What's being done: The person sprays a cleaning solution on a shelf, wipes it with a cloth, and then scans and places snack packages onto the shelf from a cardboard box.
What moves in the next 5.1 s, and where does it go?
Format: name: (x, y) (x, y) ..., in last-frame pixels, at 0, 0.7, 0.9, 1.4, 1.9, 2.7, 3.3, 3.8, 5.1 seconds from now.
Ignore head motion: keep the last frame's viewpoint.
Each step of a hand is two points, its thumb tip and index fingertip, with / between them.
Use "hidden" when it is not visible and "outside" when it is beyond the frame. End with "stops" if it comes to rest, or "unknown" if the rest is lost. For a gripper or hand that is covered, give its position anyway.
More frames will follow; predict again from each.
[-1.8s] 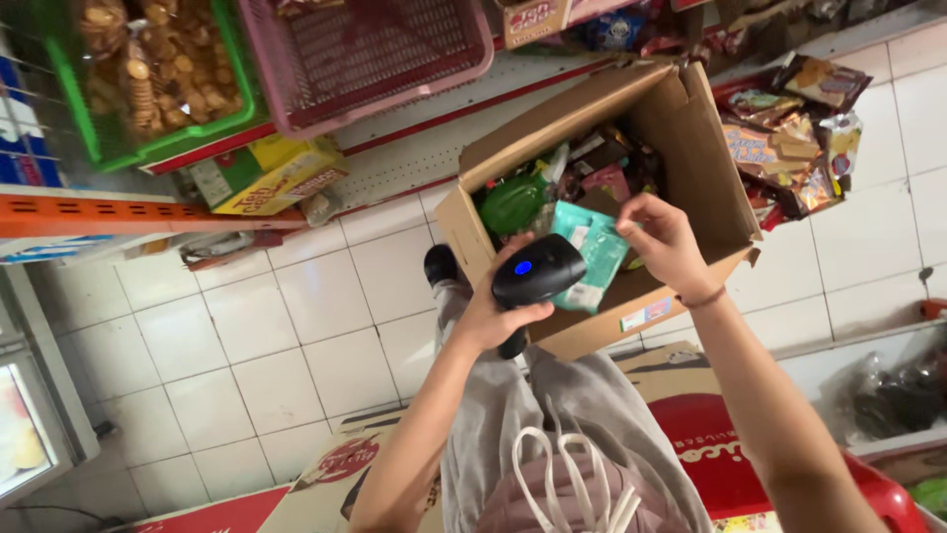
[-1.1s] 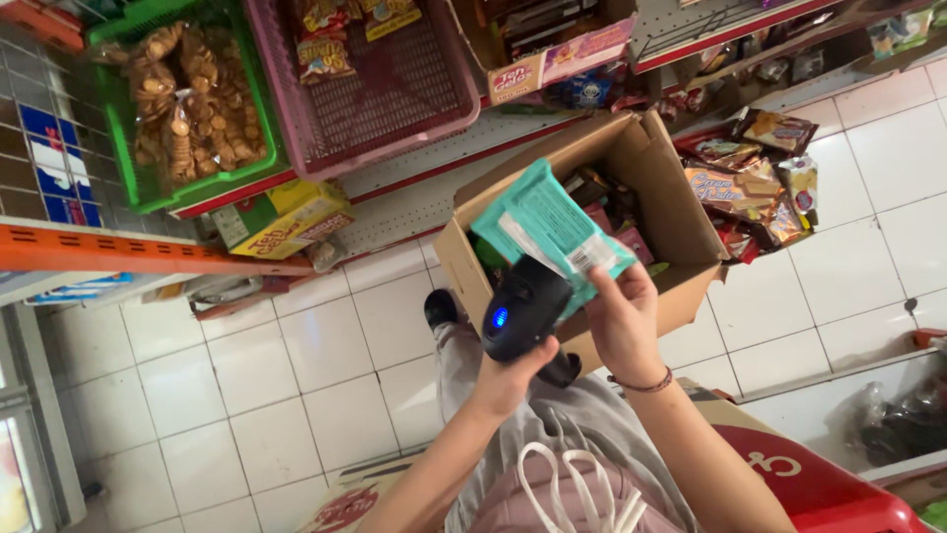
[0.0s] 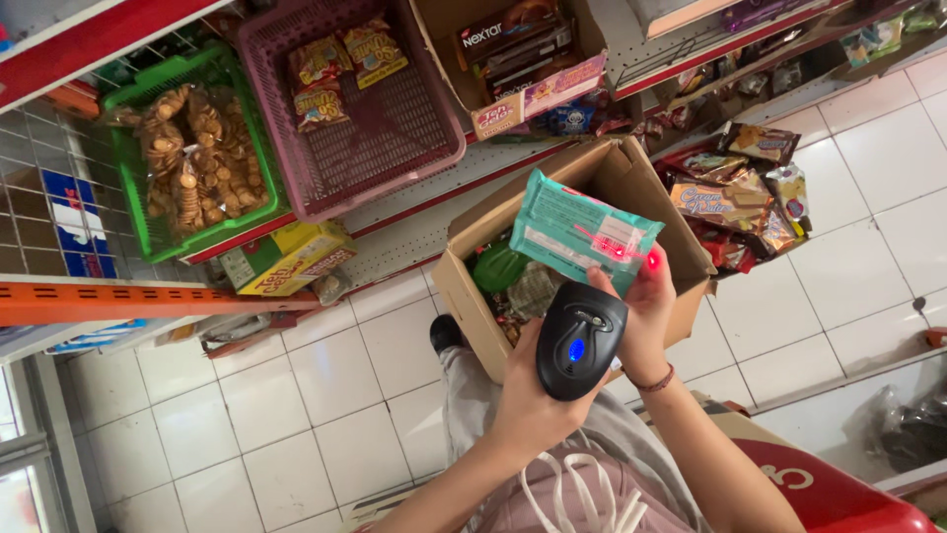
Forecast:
black handheld barcode scanner: (580, 341) (491, 268) (457, 266) (364, 282) (171, 270) (151, 190) (143, 179) (149, 177) (438, 252)
teal Nabati wafer pack: (584, 234) (567, 241) (532, 214) (451, 183) (263, 131) (200, 19) outside outside hidden
left hand: (611, 372)/(579, 334) (528, 306)/(519, 273) (493, 305)/(480, 270) (411, 310)/(336, 236) (217, 292)/(148, 207) (185, 225)/(148, 144) (176, 196)/(141, 148) (176, 202)/(146, 154) (458, 274)/(453, 278)
right hand: (592, 271)/(622, 236) (629, 263)/(650, 244) (636, 239)/(627, 198) (486, 233)/(496, 171) (313, 168)/(315, 118) (242, 56)/(261, 5) (200, 16)/(240, 1) (185, 38)/(165, 12) (538, 267)/(543, 257)

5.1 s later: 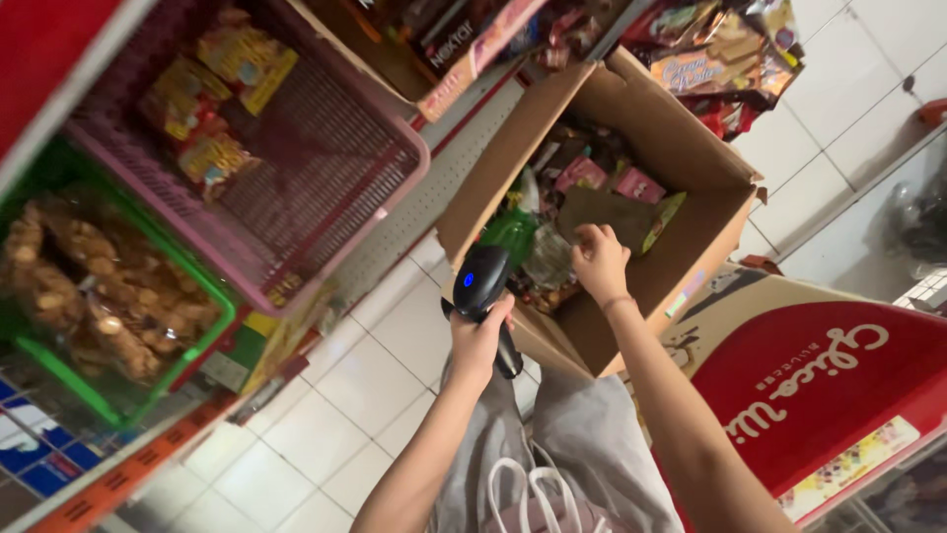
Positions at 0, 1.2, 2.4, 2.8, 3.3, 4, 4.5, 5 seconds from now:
black handheld barcode scanner: (479, 286) (542, 258) (610, 314) (550, 408) (382, 513) outside outside outside
small pink Clevo milk carton: (638, 185) hidden (634, 195) (544, 260) (341, 406) outside outside outside
left hand: (511, 300)/(507, 306) (572, 265)/(567, 271) (638, 335)/(602, 309) (578, 430)/(546, 410) outside/(353, 508) outside outside outside
right hand: (574, 246)/(575, 234) (615, 209)/(598, 198) (651, 188)/(611, 139) (555, 267)/(526, 187) (360, 406)/(331, 317) outside outside outside

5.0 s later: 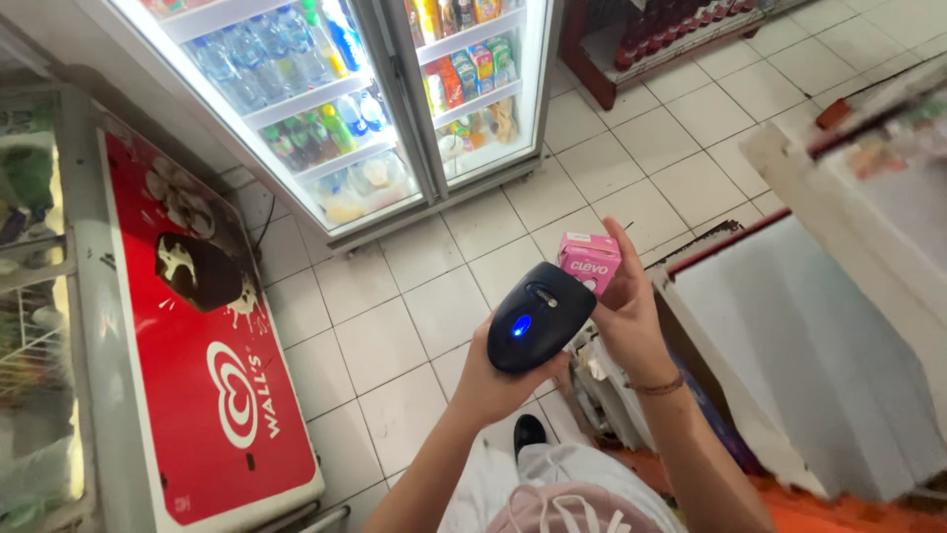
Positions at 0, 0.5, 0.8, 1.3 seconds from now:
black handheld barcode scanner: (539, 317) (495, 215) (499, 196) (557, 217)
small pink Clevo milk carton: (587, 262) (554, 196) (558, 197) (610, 244)
left hand: (565, 359)/(550, 318) (510, 247)/(506, 231) (497, 227)/(498, 218) (544, 248)/(542, 237)
right hand: (568, 291)/(605, 217) (535, 217)/(566, 187) (535, 208)/(571, 193) (580, 247)/(627, 246)

